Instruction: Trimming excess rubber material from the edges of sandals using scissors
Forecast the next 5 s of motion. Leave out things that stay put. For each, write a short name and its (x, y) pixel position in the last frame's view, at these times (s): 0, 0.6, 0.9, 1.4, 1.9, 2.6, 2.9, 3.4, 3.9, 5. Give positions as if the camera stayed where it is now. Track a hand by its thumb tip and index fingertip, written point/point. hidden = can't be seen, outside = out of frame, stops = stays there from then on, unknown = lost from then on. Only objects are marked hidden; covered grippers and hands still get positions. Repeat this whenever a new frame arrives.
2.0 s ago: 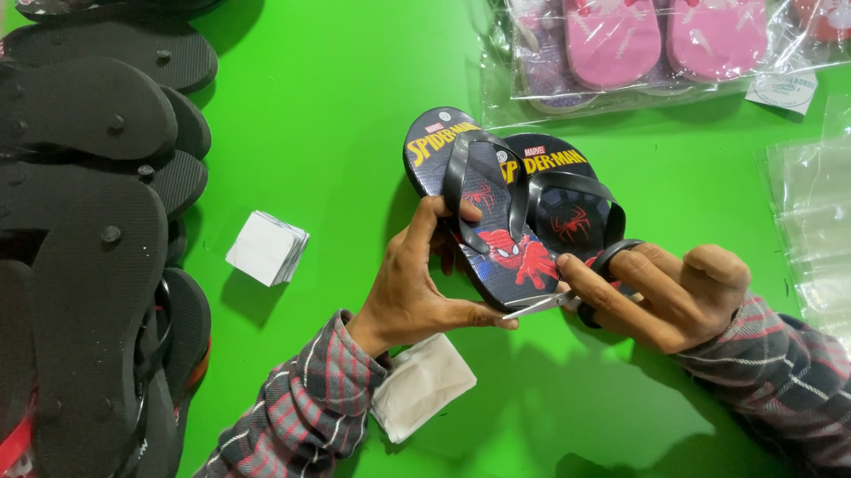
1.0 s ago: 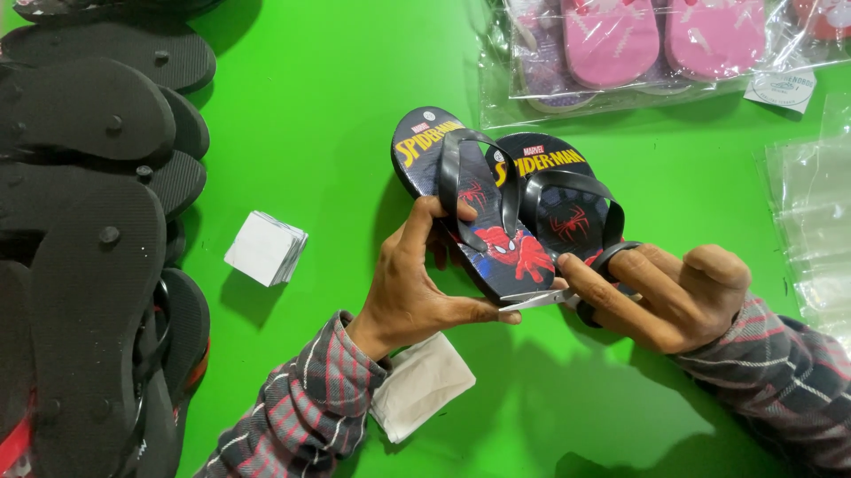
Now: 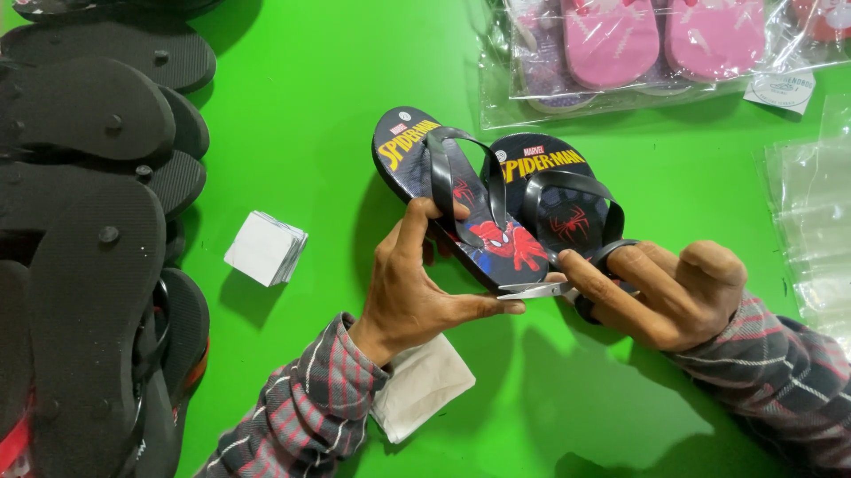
black Spider-Man flip-flop: (465, 203) (464, 205) (461, 203) (451, 199) (444, 195) (454, 181) (457, 182) (473, 182) (502, 192) (450, 223)
black-handled scissors: (569, 287) (567, 287) (567, 286) (566, 284) (568, 281) (599, 262) (589, 272) (592, 271) (606, 260) (600, 269)
black Spider-Man flip-flop: (565, 218) (565, 218) (565, 218) (565, 218) (565, 218) (565, 218) (565, 218) (565, 218) (565, 218) (582, 199)
left hand: (519, 311)/(460, 219) (523, 312)/(460, 222) (524, 306)/(457, 221) (527, 295)/(453, 222) (523, 292)/(448, 220) (506, 319)/(454, 229) (503, 318)/(457, 230) (502, 309)/(465, 237) (515, 307)/(458, 206) (413, 244)/(372, 169)
right hand: (602, 284)/(566, 251) (592, 287)/(562, 249) (603, 287)/(564, 252) (595, 286)/(560, 250) (603, 280)/(568, 247) (555, 291)/(572, 240) (549, 290)/(568, 243) (554, 307)/(558, 253) (570, 293)/(571, 257) (564, 281)/(590, 227)

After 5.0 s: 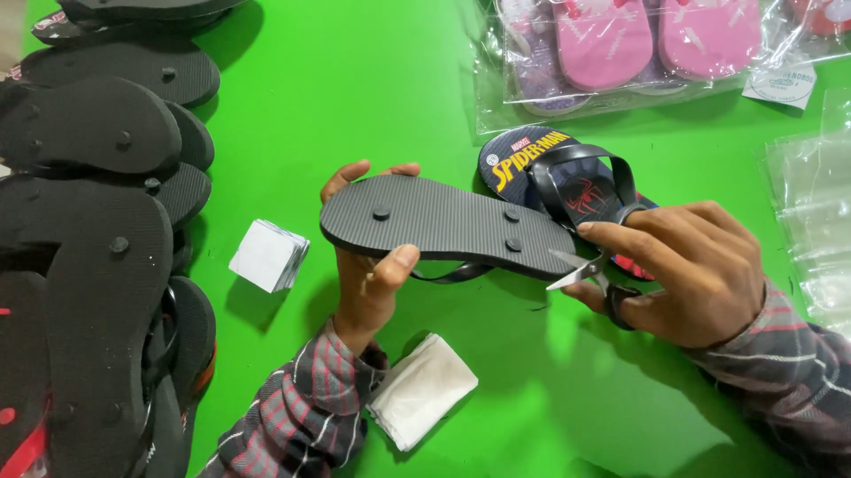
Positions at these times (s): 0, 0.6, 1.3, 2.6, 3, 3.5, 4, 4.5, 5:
black Spider-Man flip-flop: (445, 227) (419, 222) (422, 221) (429, 226) (427, 227) (431, 229) (435, 238) (476, 225) (490, 234)
black-handled scissors: (598, 271) (585, 271) (582, 274) (580, 273) (576, 278) (576, 280) (606, 270) (654, 237) (622, 244)
left hand: (409, 249)/(369, 176) (383, 232)/(350, 175) (384, 227)/(357, 182) (400, 238)/(365, 188) (401, 237)/(362, 190) (407, 231)/(368, 191) (400, 265)/(356, 190) (424, 245)/(392, 195) (445, 241)/(425, 219)
right hand: (562, 284)/(587, 229) (566, 280)/(577, 235) (565, 281)/(586, 252) (557, 292)/(585, 254) (553, 298)/(581, 254) (558, 287)/(586, 265) (575, 316)/(579, 245) (602, 260)/(619, 218) (599, 277)/(612, 206)

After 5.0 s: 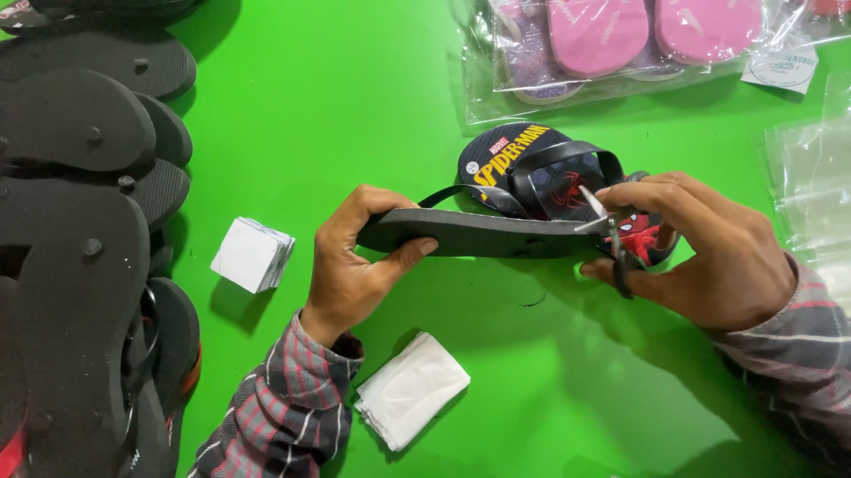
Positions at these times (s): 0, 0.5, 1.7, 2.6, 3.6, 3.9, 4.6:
black Spider-Man flip-flop: (479, 231) (453, 235) (441, 224) (443, 217) (439, 261) (437, 256) (446, 249)
black-handled scissors: (616, 239) (587, 242) (575, 267) (570, 250) (569, 256) (565, 263) (548, 280)
left hand: (432, 239)/(410, 216) (395, 241)/(391, 226) (390, 218)/(379, 218) (446, 240)/(396, 177) (412, 230)/(404, 217) (416, 233)/(403, 207) (455, 290)/(352, 144)
right hand: (592, 273)/(604, 199) (613, 276)/(602, 217) (608, 293)/(582, 253) (590, 272)/(573, 234) (592, 287)/(577, 238) (585, 292)/(572, 247) (571, 307)/(551, 262)

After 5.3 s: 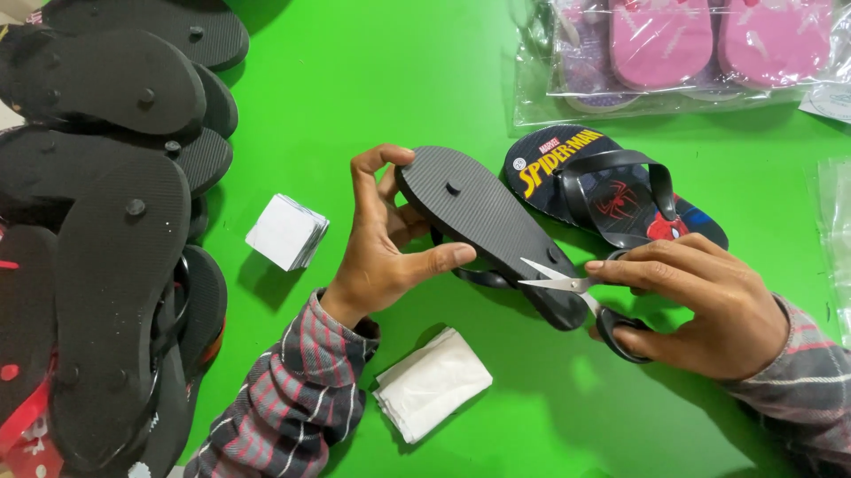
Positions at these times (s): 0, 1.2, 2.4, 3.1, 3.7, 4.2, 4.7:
black Spider-Man flip-flop: (489, 236) (465, 199) (493, 195) (494, 194) (485, 189) (500, 193) (485, 180)
black-handled scissors: (589, 289) (598, 272) (598, 244) (606, 238) (611, 243) (615, 251) (605, 258)
left hand: (466, 251)/(410, 168) (437, 208)/(368, 157) (476, 171)/(422, 110) (457, 151)/(418, 134) (429, 156)/(391, 130) (491, 195)/(413, 103) (475, 183)/(412, 104)
right hand: (606, 321)/(595, 273) (614, 299)/(604, 261) (599, 268)/(604, 229) (603, 266)/(612, 220) (623, 281)/(621, 223) (622, 269)/(627, 237) (615, 290)/(621, 238)

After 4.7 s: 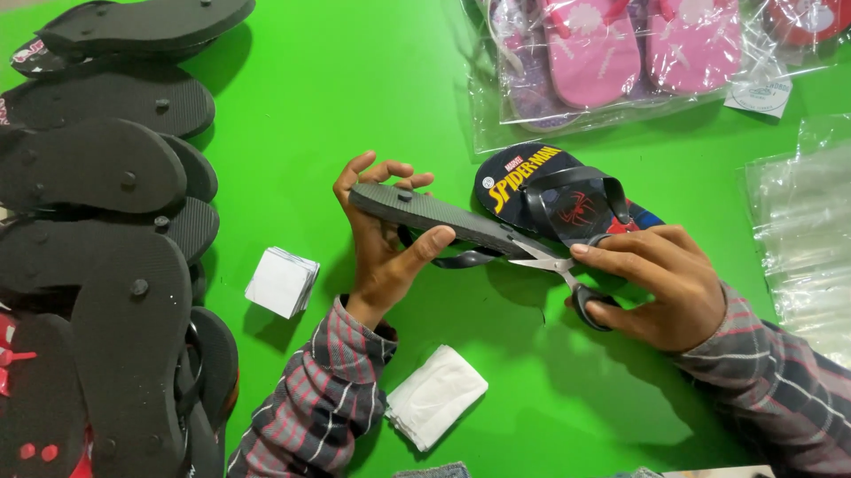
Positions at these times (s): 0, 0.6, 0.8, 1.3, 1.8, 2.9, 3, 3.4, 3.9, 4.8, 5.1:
black Spider-Man flip-flop: (452, 224) (436, 219) (435, 217) (444, 224) (448, 226) (457, 231) (458, 231) stops
left hand: (442, 230)/(376, 163) (430, 231)/(378, 163) (430, 227)/(378, 165) (443, 244)/(388, 171) (450, 243)/(394, 175) (457, 250)/(406, 175) (455, 250)/(407, 175) (458, 253)/(412, 177) stops
right hand: (582, 296)/(580, 252) (581, 297)/(576, 263) (580, 299)/(574, 264) (580, 303)/(574, 264) (582, 302)/(572, 269) (581, 300)/(572, 266) (580, 301)/(573, 267) (577, 299)/(568, 270) stops

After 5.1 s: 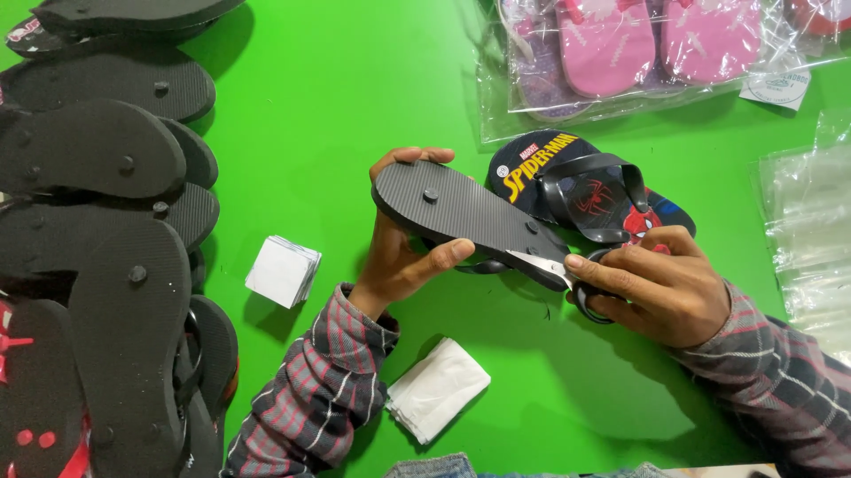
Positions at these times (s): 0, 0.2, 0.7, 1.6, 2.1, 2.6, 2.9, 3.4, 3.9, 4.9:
black Spider-Man flip-flop: (472, 223) (474, 224) (475, 224) (476, 227) (461, 237) (522, 267) (535, 280) (537, 280) (537, 281) (511, 258)
black-handled scissors: (568, 274) (569, 272) (565, 275) (560, 276) (568, 266) (571, 261) (572, 262) (578, 265) (582, 264) (597, 250)
left hand: (463, 244)/(422, 163) (464, 247)/(424, 162) (464, 247)/(427, 162) (464, 249)/(427, 159) (433, 217)/(429, 154) (503, 249)/(489, 199) (522, 263)/(507, 214) (525, 261)/(511, 213) (525, 260)/(512, 214) (484, 244)/(475, 206)
right hand: (588, 284)/(575, 262) (583, 281)/(574, 255) (582, 285)/(568, 260) (578, 288)/(566, 261) (583, 287)/(579, 247) (586, 288)/(583, 244) (591, 294)/(580, 248) (599, 302)/(584, 254) (603, 289)/(590, 255) (604, 277)/(608, 231)

